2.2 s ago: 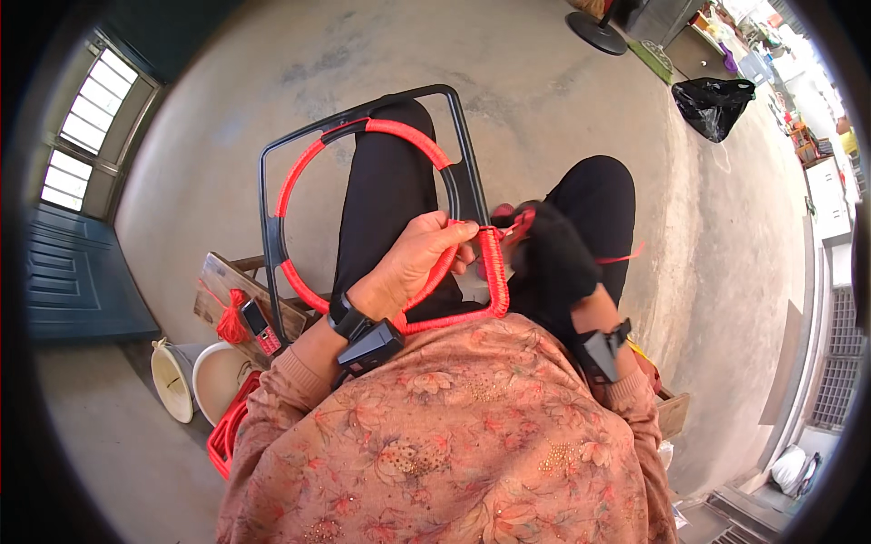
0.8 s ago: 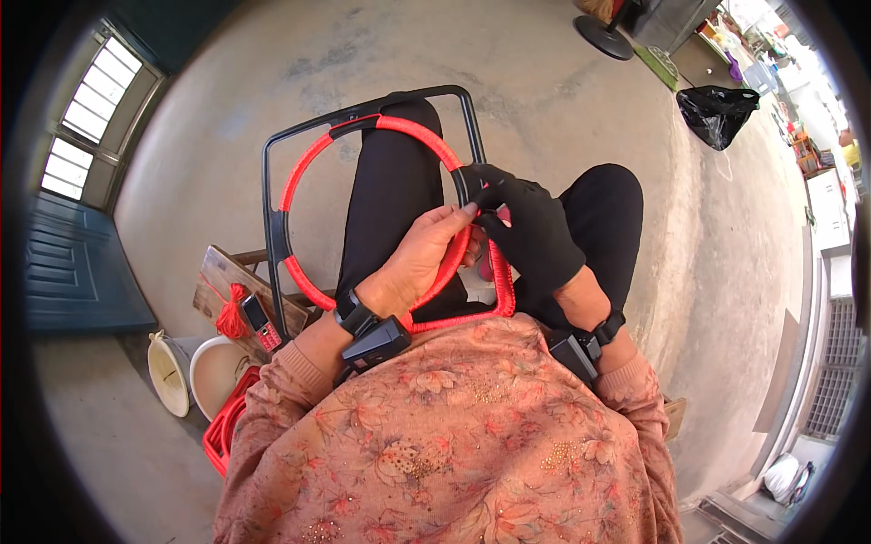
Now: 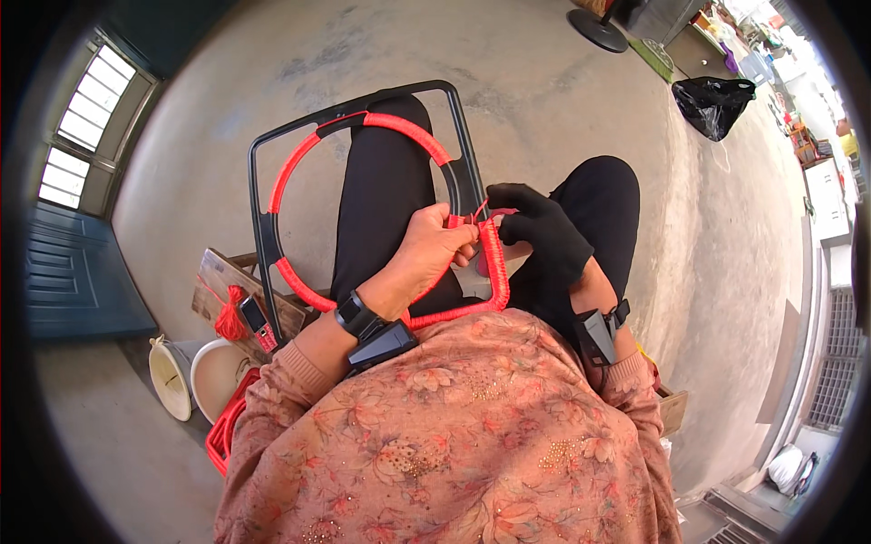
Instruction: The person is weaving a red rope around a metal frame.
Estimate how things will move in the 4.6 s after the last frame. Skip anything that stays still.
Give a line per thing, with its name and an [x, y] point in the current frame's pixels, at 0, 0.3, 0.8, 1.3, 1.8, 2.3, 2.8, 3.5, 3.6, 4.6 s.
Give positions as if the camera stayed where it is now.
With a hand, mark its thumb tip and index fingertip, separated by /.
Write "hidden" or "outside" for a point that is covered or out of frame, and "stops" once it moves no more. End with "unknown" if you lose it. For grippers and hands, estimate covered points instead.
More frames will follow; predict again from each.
black metal frame with red-wrapped ring: [374, 209] [374, 208] [373, 210] [374, 208] [370, 207] [370, 209] [372, 207] [376, 210] [384, 208] [268, 173]
red weaving rope: [479, 212] [489, 210] [483, 214] [480, 213] [484, 225] [478, 217] [519, 209] [600, 261] [595, 260] [452, 265]
left hand: [477, 228]/[472, 227] [477, 228]/[476, 226] [475, 228]/[474, 225] [473, 228]/[472, 230] [470, 228]/[470, 230] [473, 225]/[469, 219] [474, 234]/[473, 224] [484, 238]/[484, 232] [481, 242]/[481, 236] [271, 81]/[296, 66]
right hand: [504, 215]/[494, 199] [500, 206]/[494, 189] [507, 215]/[498, 224] [515, 210]/[509, 195] [507, 231]/[501, 229] [489, 249]/[474, 239] [578, 192]/[562, 194] [709, 265]/[704, 262] [693, 268]/[692, 263] [655, 367]/[654, 364]

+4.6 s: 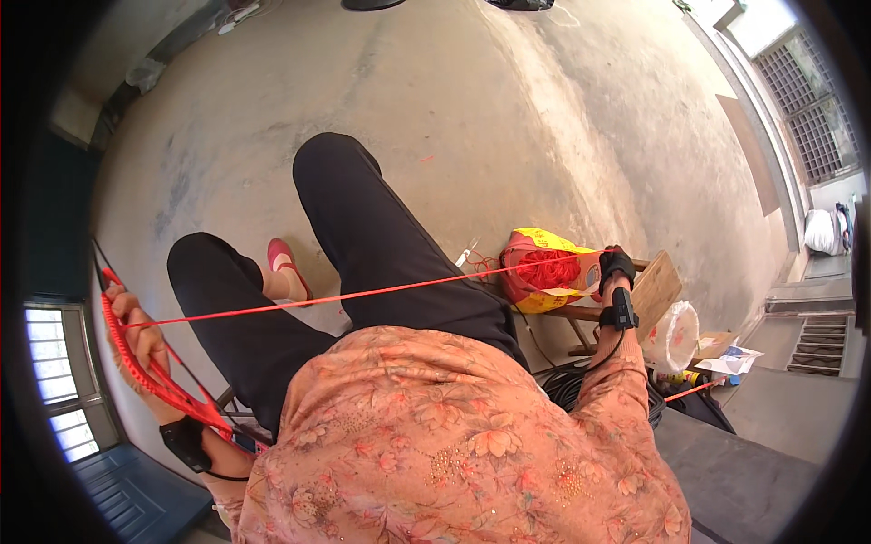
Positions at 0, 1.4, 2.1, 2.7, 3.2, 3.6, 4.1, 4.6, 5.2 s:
black metal frame with red-wrapped ring: [147, 364] [229, 306] [222, 319] [216, 323] [217, 324] [230, 315] [227, 316] stops
red weaving rope: [367, 292] [399, 262] [311, 262] [434, 173] [439, 187] [325, 261] [347, 269] [369, 242] [347, 267]
left hand: [107, 313]/[110, 291] [285, 266]/[297, 275] [278, 268]/[289, 283] [278, 287]/[279, 284] [273, 285]/[284, 289] [292, 280]/[306, 290] [303, 287]/[306, 293] [291, 284]/[300, 293] [250, 279]/[281, 279]
right hand: [617, 249]/[614, 247] [332, 308]/[321, 289] [315, 280]/[325, 268] [516, 109]/[520, 105] [595, 153]/[588, 125] [321, 268]/[318, 269] [338, 270]/[343, 282] [383, 231]/[377, 228] [304, 158]/[279, 136]

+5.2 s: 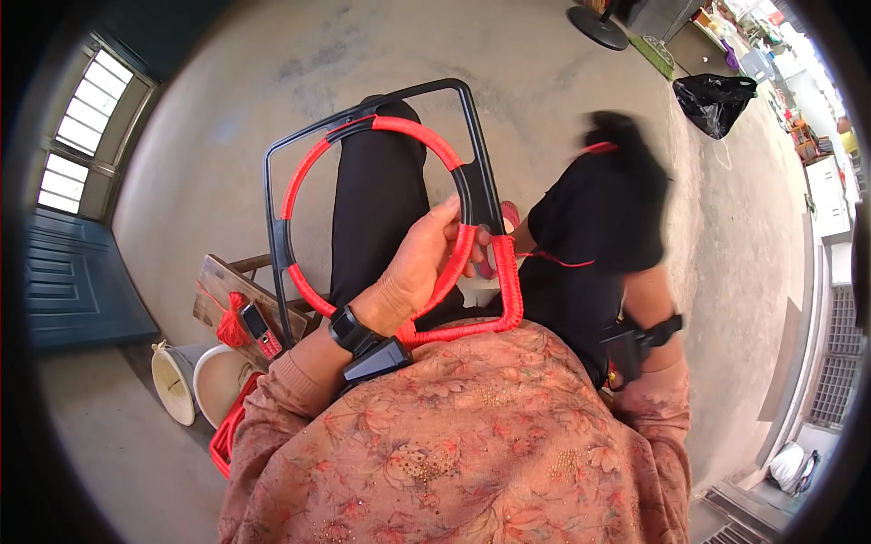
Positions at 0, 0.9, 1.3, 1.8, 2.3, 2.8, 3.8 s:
red weaving rope: [569, 262] [491, 212] [496, 219] [532, 207] [580, 230] [529, 233] [556, 217]
left hand: [455, 198]/[480, 220] [479, 229]/[483, 238] [487, 245]/[489, 253] [487, 241]/[486, 243] [490, 231]/[491, 237] [490, 231]/[486, 239] [481, 222]/[480, 237]
right hand: [602, 159]/[600, 126] [534, 219]/[525, 173] [512, 243]/[499, 240] [572, 202]/[569, 203] [667, 228]/[674, 202] [536, 204]/[517, 204] [610, 225]/[604, 213]

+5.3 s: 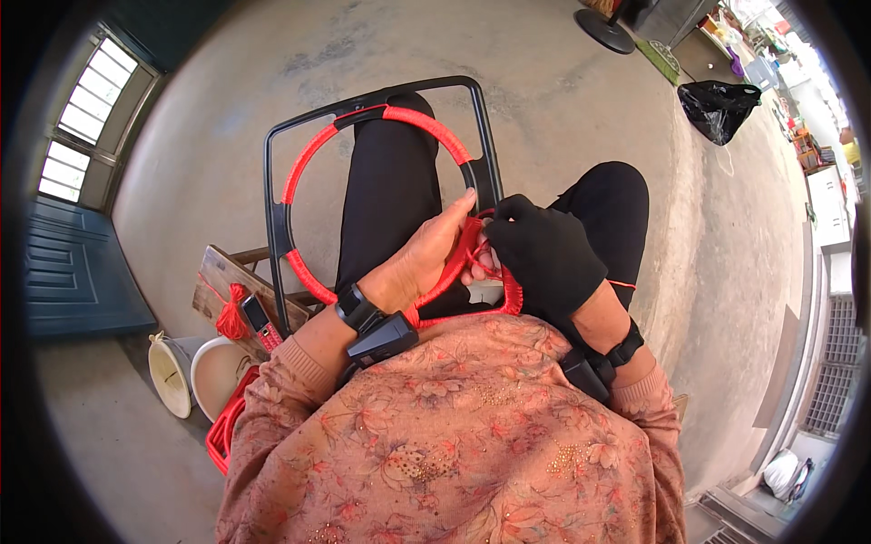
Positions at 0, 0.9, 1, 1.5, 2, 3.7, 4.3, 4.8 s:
red weaving rope: [479, 238] [575, 247] [527, 242] [547, 215] [572, 227] [487, 226] [493, 218] [492, 212]
left hand: [467, 189]/[491, 240] [492, 221]/[495, 230] [491, 219]/[493, 231] [494, 218]/[493, 233] [489, 214]/[491, 230] [486, 233]/[484, 247] [479, 205]/[481, 228] [482, 233]/[486, 241]
right hand: [506, 245]/[497, 236] [641, 246]/[639, 217] [572, 274]/[563, 239] [595, 187]/[588, 197] [617, 199]/[615, 186] [501, 236]/[493, 221] [507, 221]/[496, 216] [495, 229]/[487, 198]

